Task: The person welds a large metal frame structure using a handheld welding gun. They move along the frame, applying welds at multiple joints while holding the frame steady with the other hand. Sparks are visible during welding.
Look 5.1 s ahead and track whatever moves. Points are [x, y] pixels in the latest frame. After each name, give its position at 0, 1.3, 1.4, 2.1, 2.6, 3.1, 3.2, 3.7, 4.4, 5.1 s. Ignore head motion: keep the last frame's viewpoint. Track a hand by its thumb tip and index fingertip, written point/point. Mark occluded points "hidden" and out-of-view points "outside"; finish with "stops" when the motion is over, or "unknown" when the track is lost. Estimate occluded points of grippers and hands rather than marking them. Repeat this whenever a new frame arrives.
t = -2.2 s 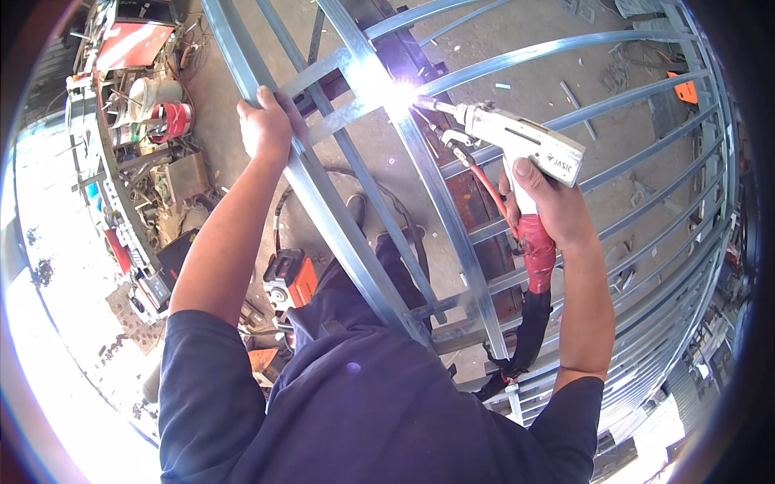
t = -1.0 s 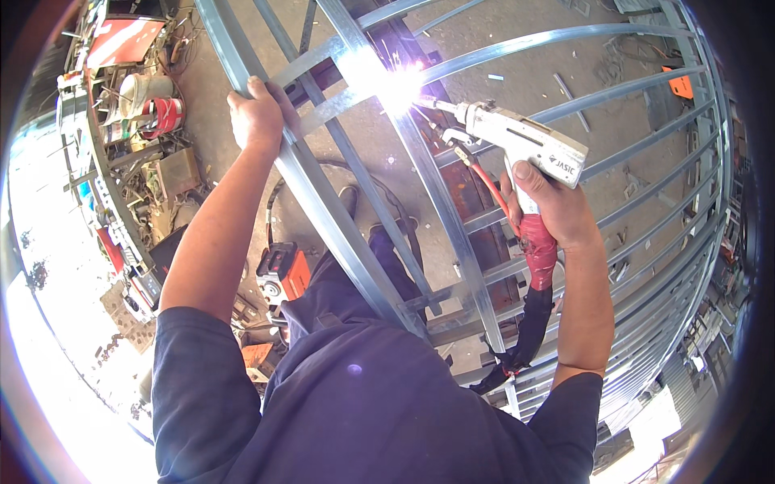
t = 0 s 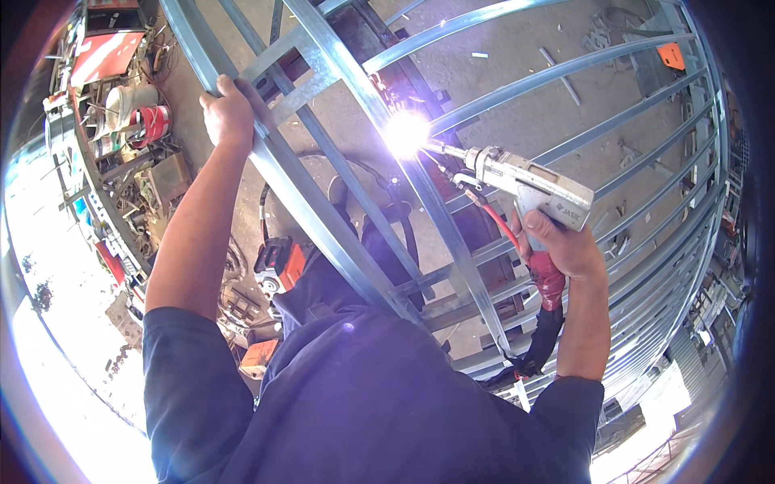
white handheld welding gun: [530, 185] [537, 201] [539, 204] [543, 254] [540, 254] [540, 258] [541, 258] [543, 264] [542, 299] [541, 301]
left hand: [222, 77]/[216, 97] [223, 74]/[216, 95] [223, 74]/[216, 95] [217, 73]/[211, 90] [217, 73]/[218, 90] [216, 73]/[215, 91] [214, 73]/[209, 92] [219, 71]/[223, 88] [220, 89]/[221, 96] [238, 103]/[213, 115]
right hand: [526, 217]/[516, 183] [530, 237]/[523, 204] [536, 241]/[528, 208] [537, 286]/[530, 257] [531, 284]/[528, 255] [530, 289]/[527, 258] [530, 289]/[527, 259] [532, 296]/[531, 268] [534, 327]/[533, 300] [529, 329]/[530, 301]

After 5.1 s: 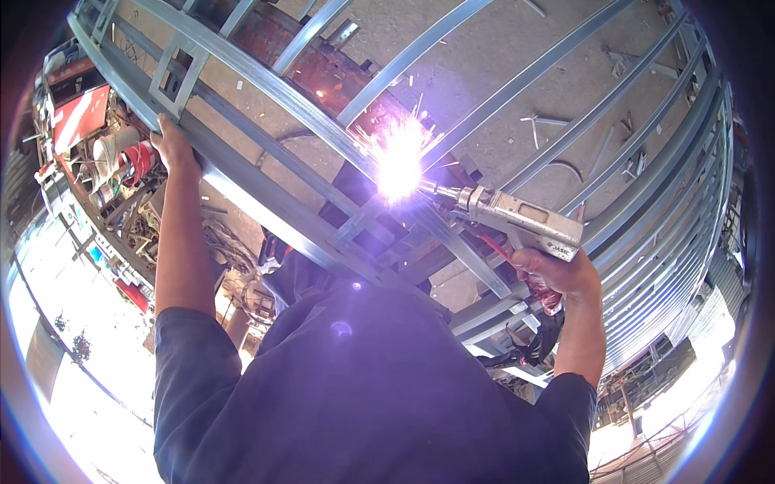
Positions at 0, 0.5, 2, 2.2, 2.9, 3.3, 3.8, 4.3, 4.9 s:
white handheld welding gun: [522, 220] [524, 223] [220, 81] [190, 71] [194, 76] [193, 79] [196, 80] [233, 99] [238, 116]
left hand: [162, 111]/[155, 129] [162, 111]/[155, 130] [177, 124]/[176, 124] [182, 127]/[179, 126] [187, 128]/[180, 129] stops
right hand: [510, 260]/[511, 225] [511, 261]/[512, 229] [213, 101]/[237, 101] [176, 88]/[198, 85] [182, 96]/[199, 96] [181, 102]/[196, 96] [184, 106]/[199, 99] [219, 125]/[240, 116] [227, 143]/[241, 130]

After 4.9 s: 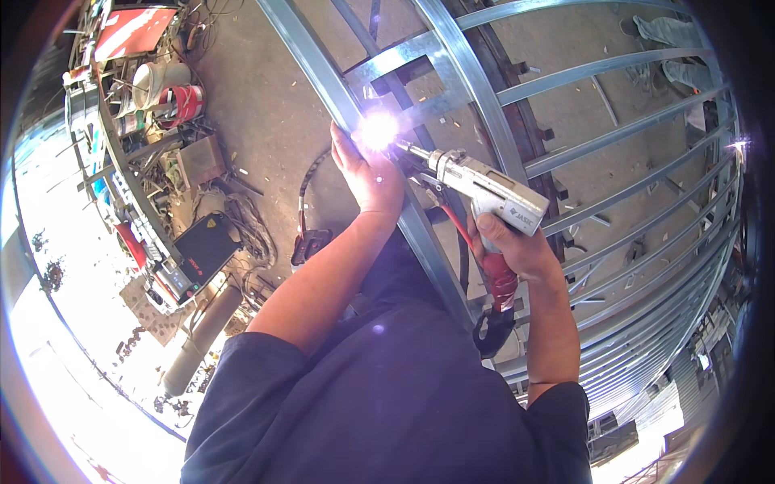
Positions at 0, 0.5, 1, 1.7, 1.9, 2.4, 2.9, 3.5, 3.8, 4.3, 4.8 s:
white handheld welding gun: [487, 191] [488, 196] [492, 205] [448, 142] [431, 128] [421, 125] [431, 127] [435, 185] [454, 196] stops
left hand: [360, 135]/[332, 124] [374, 136]/[332, 123] [363, 132]/[333, 121] [372, 135]/[348, 115] [324, 146]/[329, 127] [302, 202]/[305, 196] [307, 195]/[312, 187] [305, 191]/[311, 185] [303, 190]/[307, 185] stops
right hand: [478, 217]/[470, 198] [476, 224]/[468, 200] [482, 233]/[475, 207] [426, 175]/[472, 115] [408, 160]/[455, 104] [387, 150]/[451, 103] [422, 162]/[455, 104] [424, 210]/[461, 159] [440, 225]/[478, 178] stops

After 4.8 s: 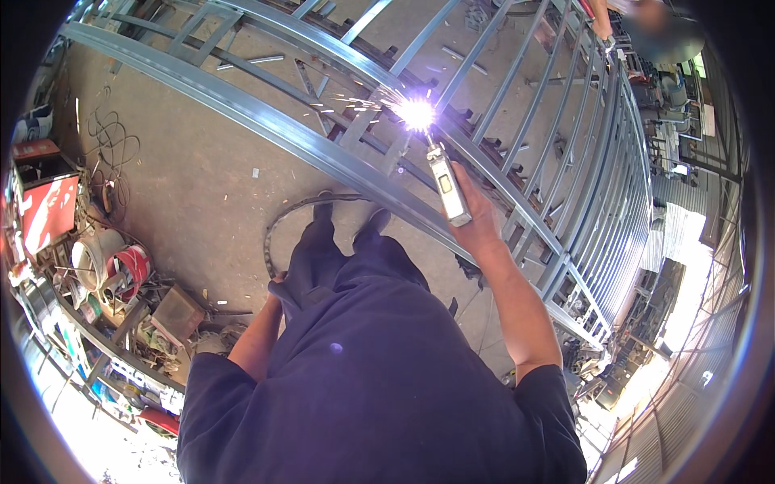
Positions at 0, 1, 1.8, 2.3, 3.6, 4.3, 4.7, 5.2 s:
white handheld welding gun: [446, 184] [521, 259] [579, 239] [600, 232] [571, 218] [573, 220] [584, 226] [578, 235]
left hand: [296, 276]/[292, 270] [301, 258]/[296, 262] [405, 216]/[404, 205] [402, 238]/[397, 231] [394, 240]/[387, 238] [397, 240]/[389, 239] [387, 240]/[381, 238] [383, 240]/[376, 241]
right hand: [444, 212]/[457, 161] [507, 277]/[533, 239] [662, 335]/[669, 330] [604, 252]/[598, 235] [574, 237]/[567, 229] [575, 238]/[568, 231] [587, 245]/[580, 237] [582, 254]/[575, 245]

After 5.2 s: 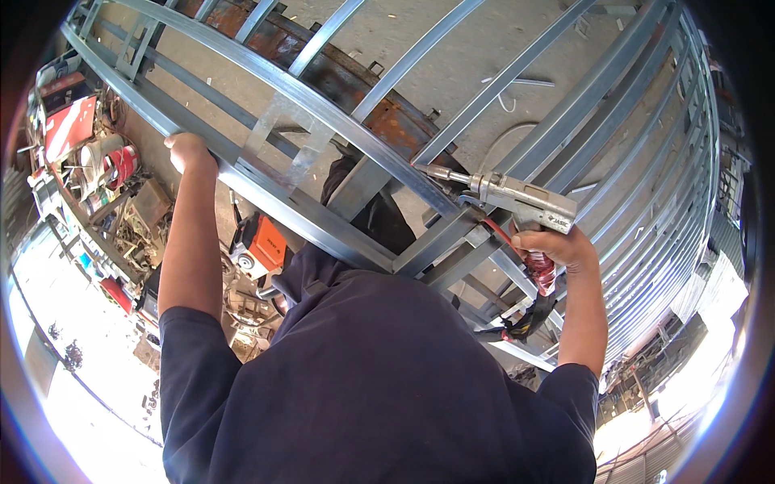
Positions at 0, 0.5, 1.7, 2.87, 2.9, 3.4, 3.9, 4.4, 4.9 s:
white handheld welding gun: [522, 201] [521, 203] [525, 209] [319, 207] [311, 204] [299, 185] [300, 183] [304, 188] [317, 225]
left hand: [167, 139]/[190, 141] [167, 138]/[190, 142] [166, 138]/[189, 141] [185, 125]/[201, 121] [187, 124]/[202, 121] [197, 119]/[205, 124] unknown
right hand: [517, 244]/[513, 221] [515, 244]/[509, 212] [518, 250]/[512, 215] [317, 235]/[333, 173] [314, 231]/[326, 171] [302, 210]/[308, 156] [304, 207]/[308, 155] [308, 209]/[311, 158] [323, 247]/[322, 197]

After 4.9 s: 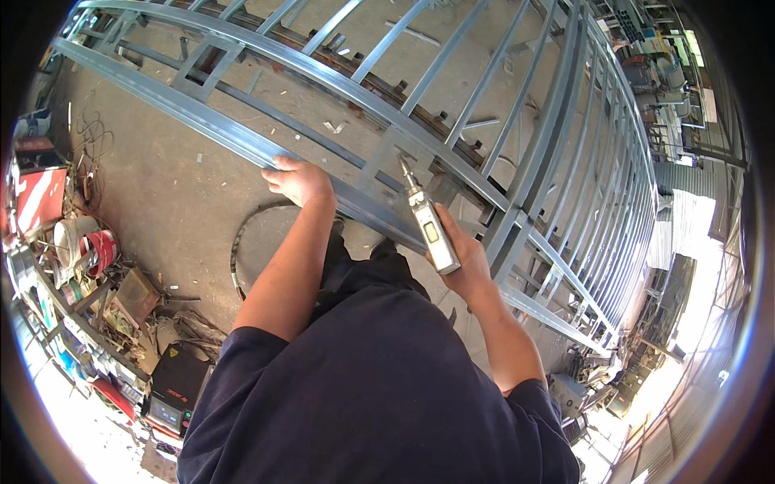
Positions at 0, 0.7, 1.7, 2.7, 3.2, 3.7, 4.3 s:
white handheld welding gun: [431, 231] [447, 224] [454, 226] [457, 178] [434, 176] stops
left hand: [273, 158]/[263, 171] [271, 157]/[261, 171] [269, 157]/[262, 170] [258, 167]/[257, 173] stops
right hand: [433, 253]/[441, 202] [447, 247]/[459, 200] [456, 250]/[465, 200] [471, 206]/[452, 190] [448, 203]/[428, 195] [447, 204]/[427, 194] [451, 204]/[438, 198]

